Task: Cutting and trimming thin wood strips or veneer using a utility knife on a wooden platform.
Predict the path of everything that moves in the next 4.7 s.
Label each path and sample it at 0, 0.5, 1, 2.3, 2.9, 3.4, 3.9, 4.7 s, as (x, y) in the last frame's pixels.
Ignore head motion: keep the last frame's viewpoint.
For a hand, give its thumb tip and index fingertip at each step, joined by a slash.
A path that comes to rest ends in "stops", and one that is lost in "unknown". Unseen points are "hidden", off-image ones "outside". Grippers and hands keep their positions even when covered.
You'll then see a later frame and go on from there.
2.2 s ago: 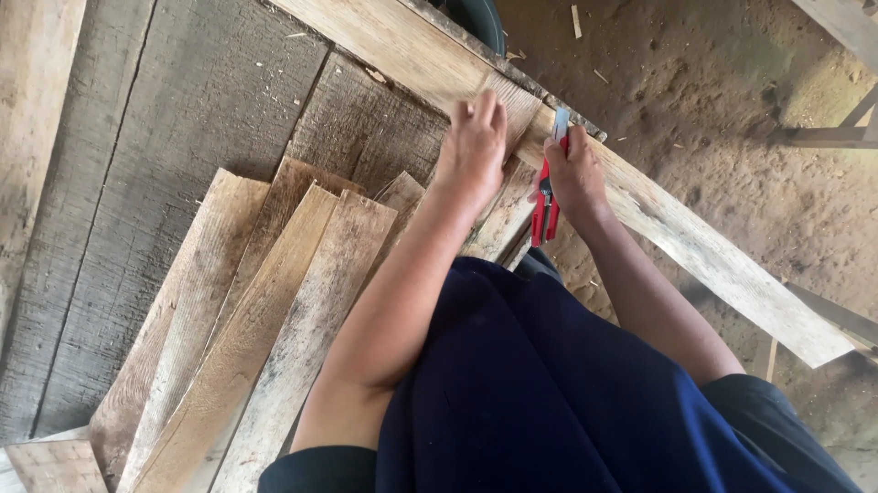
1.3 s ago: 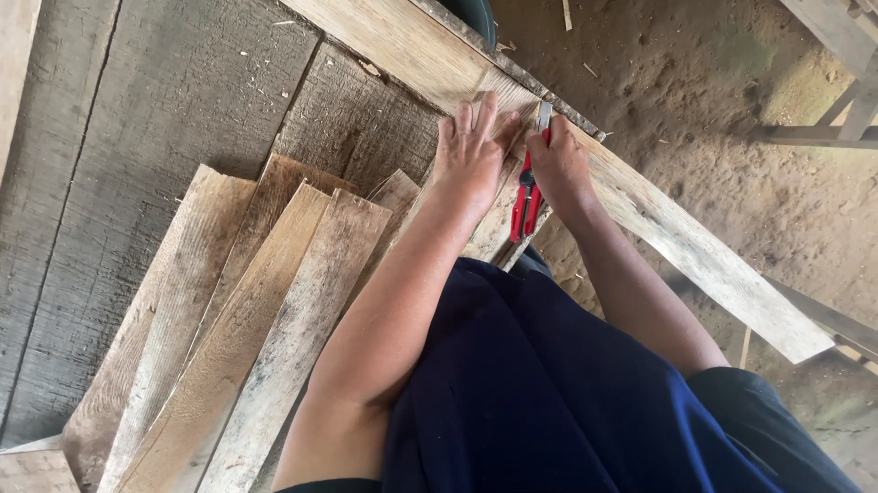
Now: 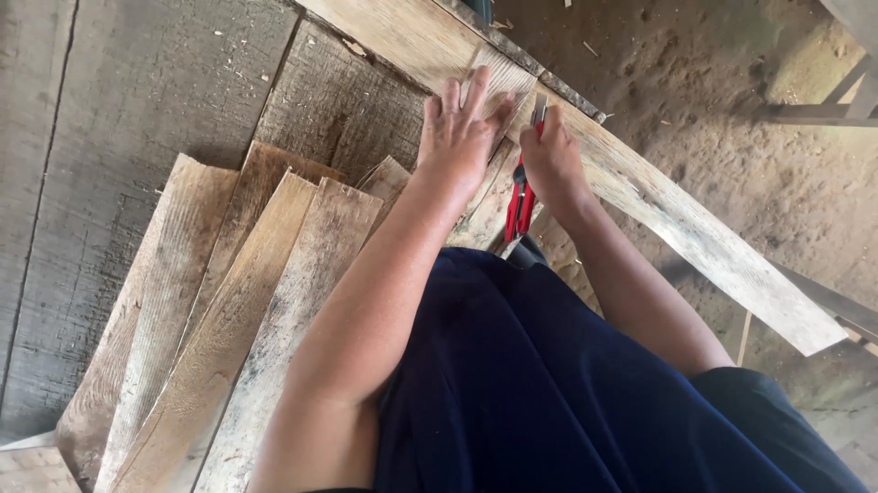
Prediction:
red utility knife: (523, 185) (524, 165) (511, 163) (472, 229) (516, 155) (496, 206) (556, 94) (558, 11)
short pale veneer piece: (464, 175) (466, 172) (454, 172) (458, 166) (463, 160) (464, 150) (414, 167) (251, 298)
long veneer strip with dark streak: (593, 153) (593, 153) (593, 153) (593, 153) (593, 153) (593, 153) (557, 87) (506, 22)
left hand: (455, 150)/(516, 95) (463, 152)/(519, 90) (449, 150)/(509, 91) (450, 137)/(506, 86) (456, 138)/(514, 81) (452, 133)/(505, 78) (481, 112)/(507, 63) (321, 192)/(299, 133)
right hand: (531, 131)/(539, 125) (535, 113)/(545, 102) (521, 112)/(539, 101) (473, 181)/(489, 175) (527, 102)/(536, 96) (499, 157)/(502, 158) (530, 94)/(538, 49) (520, 55)/(567, 13)

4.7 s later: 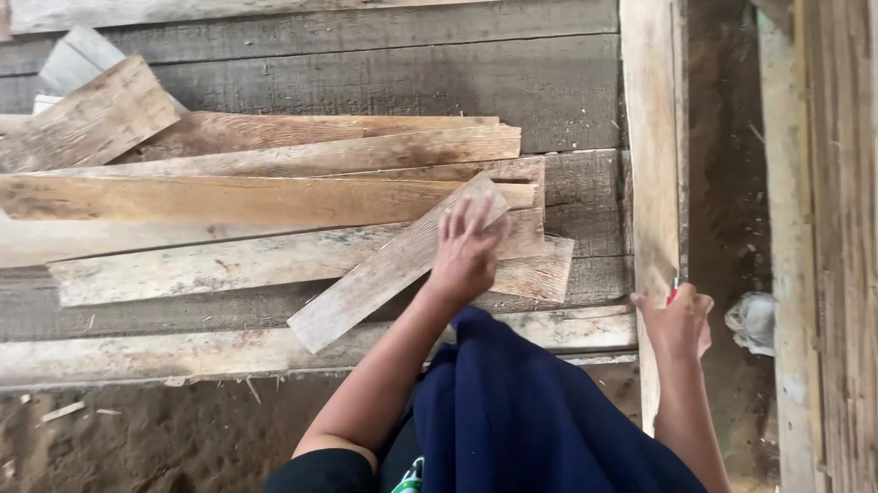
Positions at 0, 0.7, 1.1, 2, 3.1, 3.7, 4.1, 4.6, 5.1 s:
red utility knife: (674, 293) (632, 274) (440, 275) (234, 334) (306, 379) (272, 367) (245, 372) (268, 399) (275, 398)
short pale veneer piece: (398, 263) (405, 261) (390, 262) (324, 218) stops
long veneer strip with dark streak: (658, 274) (640, 239) (493, 246) (357, 299) (414, 287) (386, 283) (379, 283) (379, 276) (379, 274)
left hand: (483, 252)/(508, 218) (430, 291)/(410, 227) (415, 281)/(393, 237) (321, 332)/(322, 327) (379, 303)/(367, 264) (374, 300)/(367, 261) (372, 297)/(364, 258) (375, 291)/(365, 253) (376, 287)/(367, 250)
right hand: (635, 294)/(676, 299) (618, 276)/(686, 242) (515, 276)/(544, 208) (381, 312)/(362, 259) (383, 289)/(401, 286) (369, 285)/(386, 280) (359, 289)/(382, 282) (372, 310)/(391, 304) (380, 310)/(396, 311)

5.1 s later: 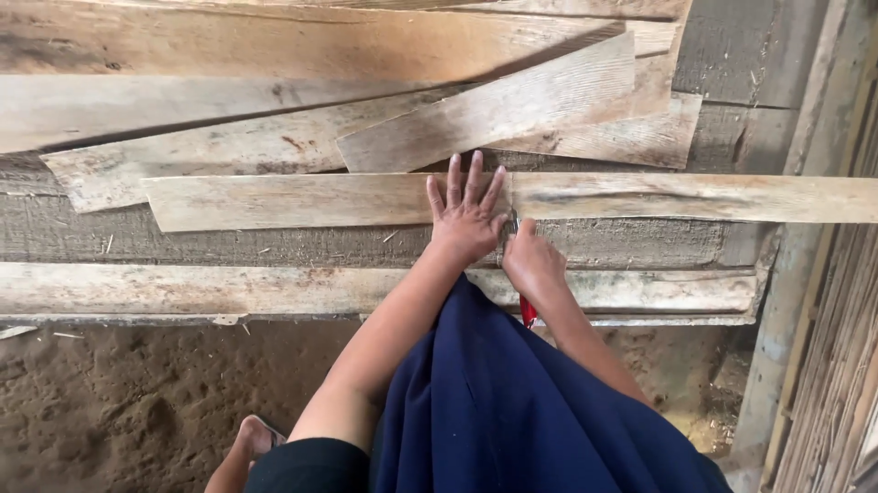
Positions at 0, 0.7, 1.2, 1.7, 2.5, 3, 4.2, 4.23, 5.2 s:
red utility knife: (525, 294) (522, 281) (522, 255) (521, 295) (539, 287) stops
long veneer strip with dark streak: (562, 196) (556, 200) (572, 193) (561, 193) (722, 226) (730, 251) (663, 188) (663, 188) (486, 153)
medium light tan veneer strip: hidden hidden hidden hidden (339, 222) (268, 223) (632, 137) (638, 142) (711, 209)
left hand: (504, 213)/(500, 172) (489, 217)/(488, 178) (490, 208)/(494, 169) (495, 212)/(494, 169) (496, 209)/(494, 191) (499, 208)/(497, 207) (608, 246)/(598, 260) (614, 251)/(604, 266) (499, 183)/(511, 129)
right hand: (514, 237)/(521, 242) (512, 223)/(523, 230) (505, 195)/(512, 198) (508, 236)/(517, 236) (539, 224)/(554, 205) (552, 222)/(571, 210) (565, 267)/(609, 223) (570, 269)/(615, 228) (621, 275)/(665, 263)

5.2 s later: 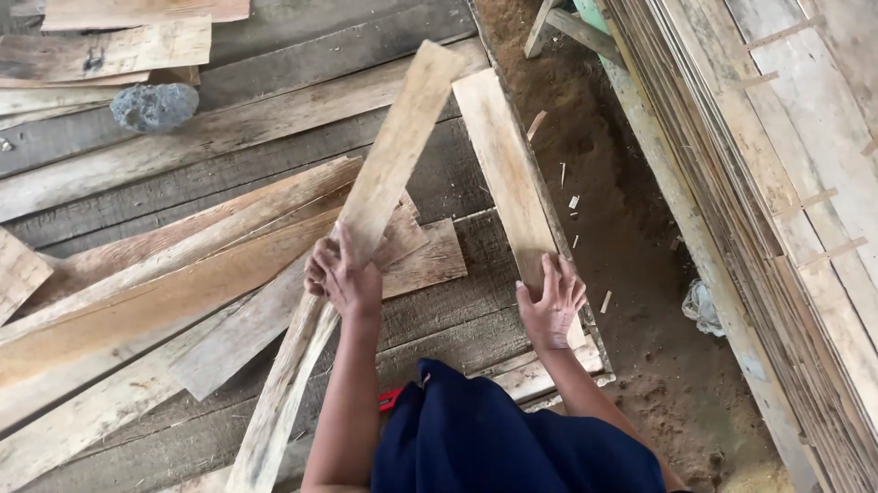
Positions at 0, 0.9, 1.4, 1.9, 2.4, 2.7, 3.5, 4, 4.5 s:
red utility knife: (388, 400) (388, 400) (388, 400) (388, 400) (388, 400) (388, 400) (310, 358) (324, 319) (324, 319)
long veneer strip with dark streak: (350, 246) (332, 242) (332, 242) (332, 242) (332, 242) (332, 242) (344, 193) (381, 193) (321, 211)
medium light tan veneer strip: (519, 199) (516, 190) (521, 193) (514, 190) (504, 185) (474, 155) stops
left hand: (365, 265)/(342, 222) (518, 278)/(518, 246) (513, 262)/(512, 230) (517, 262)/(514, 230) (508, 270)/(505, 235) (426, 284)/(425, 247) (275, 329)/(228, 290) (225, 339)/(201, 317) outside
right hand: (519, 284)/(541, 255) (520, 275)/(546, 251) (538, 284)/(538, 260) (531, 281)/(543, 252) (527, 281)/(536, 258) (485, 265)/(482, 243) (363, 348)/(356, 326) (305, 289)/(307, 283) (222, 275)/(239, 284)

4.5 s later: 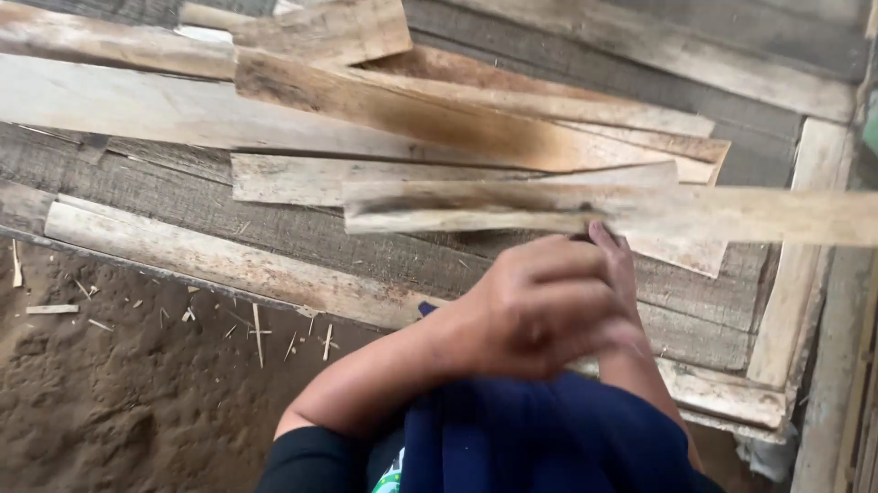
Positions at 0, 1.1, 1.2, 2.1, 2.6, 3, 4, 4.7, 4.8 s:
red utility knife: (601, 309) (601, 309) (601, 309) (601, 309) (601, 309) (584, 262) (353, 204) (213, 182) (211, 182)
short pale veneer piece: (610, 175) (610, 175) (610, 175) (610, 175) (610, 175) (610, 175) (254, 204) outside outside
long veneer strip with dark streak: (631, 214) (560, 152) (528, 123) hidden hidden hidden hidden hidden hidden
small dark sharpening stone: (93, 145) (93, 145) (93, 145) (93, 145) (93, 145) (93, 145) (93, 145) (64, 136) (71, 142)
left hand: (638, 335)/(616, 329) (459, 195)/(470, 177) (434, 189)/(444, 171) (335, 179)/(361, 185) (319, 187)/(329, 189) (434, 197)/(432, 163) (241, 216)/(246, 202) (117, 162)/(86, 138) (128, 166)/(103, 152)
right hand: (597, 227)/(585, 240) (538, 163)/(537, 161) (504, 123)/(503, 122) (401, 103)/(401, 89) (533, 237)/(526, 232) (563, 270)/(558, 256) (375, 221)/(385, 214) (253, 201)/(269, 200) (248, 203)/(268, 194)

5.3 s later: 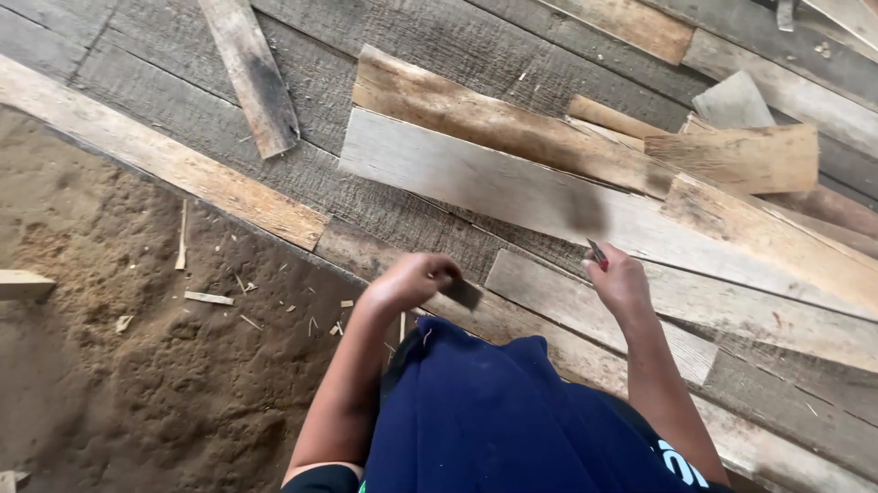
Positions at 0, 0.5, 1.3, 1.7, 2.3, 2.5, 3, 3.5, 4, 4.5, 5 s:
red utility knife: (598, 255) (536, 250) (380, 196) (347, 174) (415, 74) outside (454, 128) (396, 37) (515, 8) (530, 5) outside
brown veneer piece with black stain: (248, 68) (248, 68) (277, 68) (438, 87) (516, 69) outside outside outside outside outside outside
small dark sharpening stone: (461, 292) (409, 341) hidden hidden hidden hidden hidden hidden hidden hidden hidden
left hand: (448, 282)/(460, 278) (386, 300)/(382, 300) (318, 142)/(300, 134) (393, 146)/(399, 140) (394, 144)/(432, 155) (430, 163)/(446, 143) (433, 216)/(443, 194) (468, 197)/(455, 217) (465, 209)/(479, 210) (486, 47)/(473, 47) outside/(490, 2)
right hand: (586, 266)/(587, 259) (532, 254)/(529, 248) (460, 245)/(464, 234) (443, 197)/(453, 180) (486, 129)/(486, 134) (530, 5)/(548, 11) (501, 182)/(502, 185) (473, 114)/(473, 122) (553, 74)/(543, 75) (553, 78)/(547, 85) (561, 56)/(559, 63)

